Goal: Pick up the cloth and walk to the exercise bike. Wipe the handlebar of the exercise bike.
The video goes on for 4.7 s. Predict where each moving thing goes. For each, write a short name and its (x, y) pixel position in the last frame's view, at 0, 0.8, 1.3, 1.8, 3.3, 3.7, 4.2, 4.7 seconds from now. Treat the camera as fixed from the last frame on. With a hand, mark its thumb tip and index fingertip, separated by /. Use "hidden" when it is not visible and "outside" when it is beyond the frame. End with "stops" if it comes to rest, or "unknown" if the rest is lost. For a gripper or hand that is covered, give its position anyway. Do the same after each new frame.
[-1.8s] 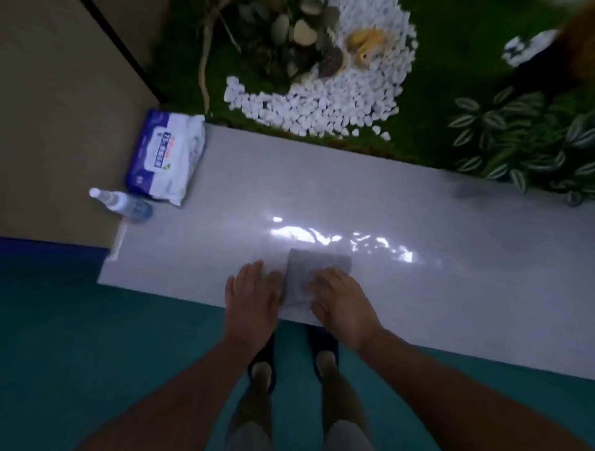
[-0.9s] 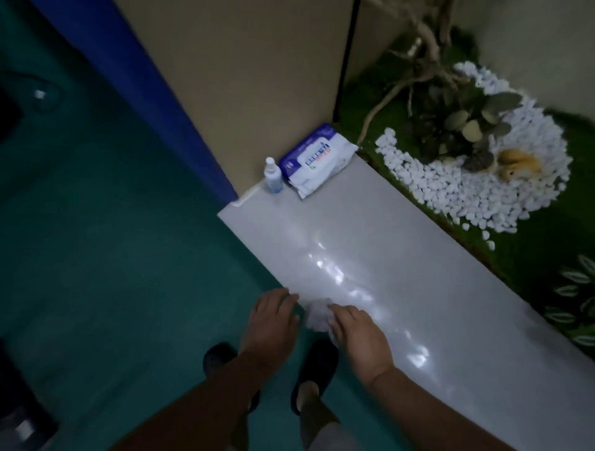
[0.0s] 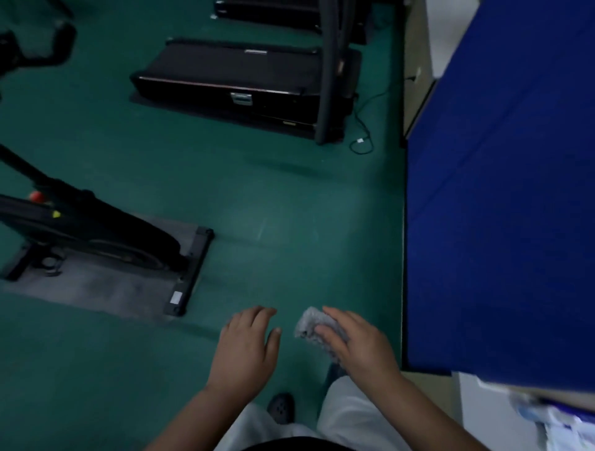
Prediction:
grey cleaning cloth: (316, 327) (249, 131) (166, 58) outside (58, 27) (63, 15) (56, 23) (57, 36)
left hand: (276, 331)/(271, 318) (220, 154)/(211, 158) (145, 84)/(138, 88) (90, 50)/(74, 54) (73, 29)/(61, 37) (72, 31)/(64, 36) (74, 31)/(57, 32) (70, 25)/(56, 18)
right hand: (320, 329)/(319, 310) (252, 128)/(250, 130) (168, 57)/(164, 58) outside (47, 27)/(45, 42) (53, 15)/(46, 25) (59, 26)/(48, 33) (70, 44)/(53, 43)

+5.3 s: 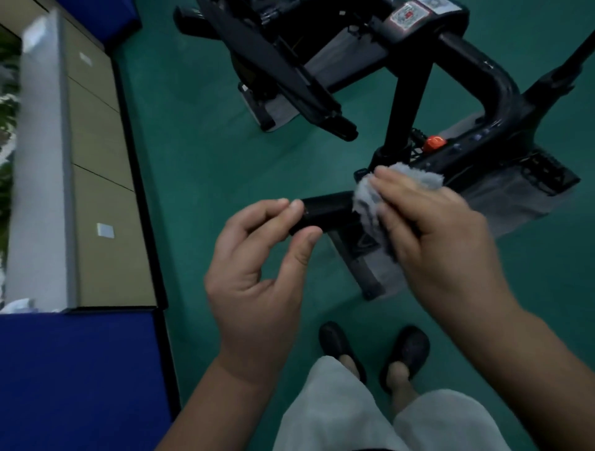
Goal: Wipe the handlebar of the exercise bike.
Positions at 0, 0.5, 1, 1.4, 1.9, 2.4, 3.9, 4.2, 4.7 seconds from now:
grey cleaning cloth: (381, 200) (351, 217) (349, 203) (347, 198) (380, 197) (399, 172) (444, 164) (432, 166) (481, 136)
left hand: (308, 228)/(288, 200) (308, 228)/(287, 202) (310, 227)/(289, 200) (309, 226)/(289, 200) (310, 223)/(301, 201) (373, 232)/(337, 214) (372, 208)/(351, 203) (376, 210)/(355, 204) (417, 203)/(391, 186)
right hand: (377, 202)/(370, 173) (352, 192)/(334, 178) (361, 206)/(360, 179) (358, 203)/(361, 183) (389, 201)/(390, 174) (396, 204)/(378, 175) (446, 192)/(436, 167) (439, 188)/(425, 164) (475, 155)/(465, 132)

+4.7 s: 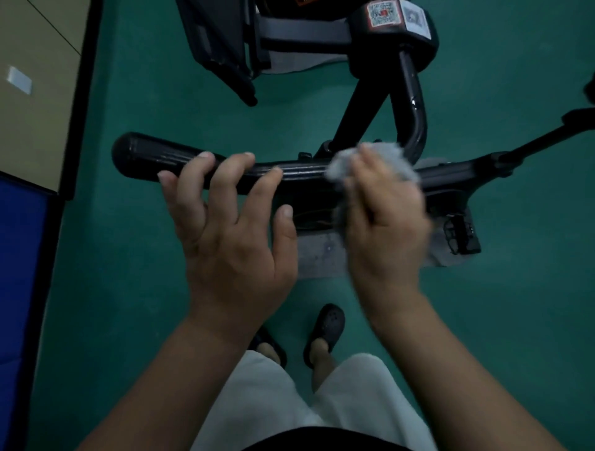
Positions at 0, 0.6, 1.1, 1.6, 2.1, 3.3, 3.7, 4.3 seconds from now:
grey cleaning cloth: (364, 166) (367, 173) (364, 163) (334, 178) (349, 171) (400, 81) (410, 97) (399, 88)
left hand: (274, 198)/(265, 171) (289, 193)/(275, 167) (294, 201)/(283, 169) (294, 207)/(281, 168) (301, 200)/(284, 174) (372, 163)/(355, 167) stops
right hand: (353, 181)/(354, 155) (369, 175)/(405, 165) (366, 167)/(374, 154) (345, 153)/(350, 147) (352, 156)/(356, 145) (401, 70)/(393, 70) (407, 106)/(393, 104) (398, 66)/(392, 61)

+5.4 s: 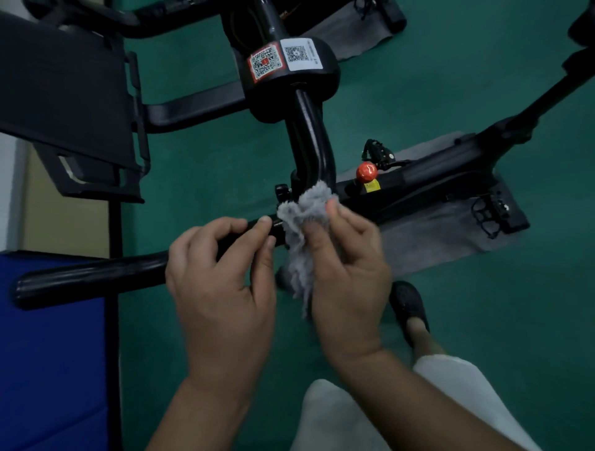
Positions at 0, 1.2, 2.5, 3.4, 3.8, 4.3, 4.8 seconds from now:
grey cleaning cloth: (301, 228) (253, 259) (65, 286) (236, 242) (366, 216) outside outside
left hand: (265, 240)/(260, 219) (110, 290)/(89, 267) (28, 316)/(12, 293) (204, 297)/(190, 269) (295, 285)/(281, 253) (536, 200)/(512, 174) outside
right hand: (311, 221)/(322, 198) (256, 247)/(268, 251) (57, 286)/(54, 256) (236, 255)/(239, 231) (367, 221)/(375, 192) outside outside

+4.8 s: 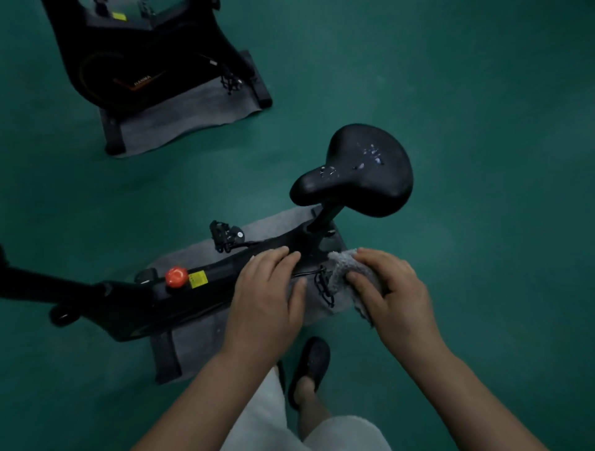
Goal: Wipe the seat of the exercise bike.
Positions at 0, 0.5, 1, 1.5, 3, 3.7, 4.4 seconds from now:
grey cleaning cloth: (351, 272) (334, 155) (304, 170) (347, 166) (369, 162) (354, 153) (359, 150)
left hand: (301, 278)/(294, 256) (309, 199)/(296, 183) (306, 202)/(296, 186) (310, 198)/(296, 183) (318, 191)/(311, 183) (318, 191)/(310, 182) (323, 195)/(308, 182)
right hand: (350, 275)/(352, 259) (341, 151)/(344, 137) (305, 178)/(306, 171) (353, 165)/(355, 157) (373, 168)/(375, 161) (363, 151)/(355, 147) (366, 146)/(361, 144)

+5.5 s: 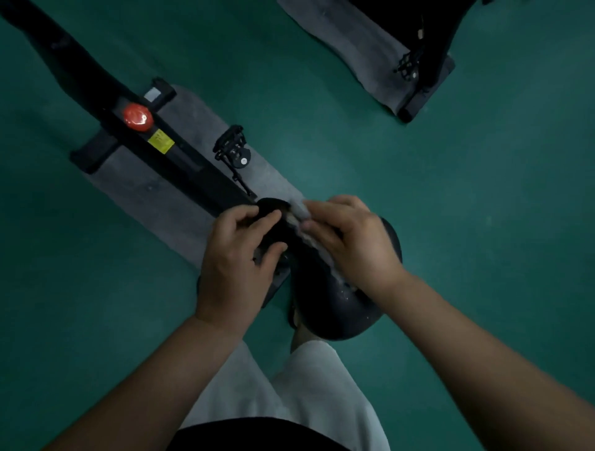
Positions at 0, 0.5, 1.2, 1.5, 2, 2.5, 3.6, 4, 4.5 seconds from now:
grey cleaning cloth: (307, 228) (336, 232) (360, 222) (377, 262) (367, 272) (340, 317) (349, 329) (376, 311) (375, 255)
left hand: (276, 244)/(270, 212) (321, 260)/(283, 225) (320, 253)/(281, 222) (318, 261)/(280, 236) (341, 331)/(323, 321) (337, 340)/(310, 324) (330, 361)/(318, 334) (348, 338)/(321, 332) (391, 304)/(344, 318)
right hand: (306, 221)/(306, 213) (321, 221)/(308, 211) (357, 211)/(348, 210) (384, 264)/(377, 250) (377, 268)/(369, 255) (349, 325)/(337, 305) (357, 332)/(350, 324) (379, 311)/(366, 299) (384, 247)/(365, 236)

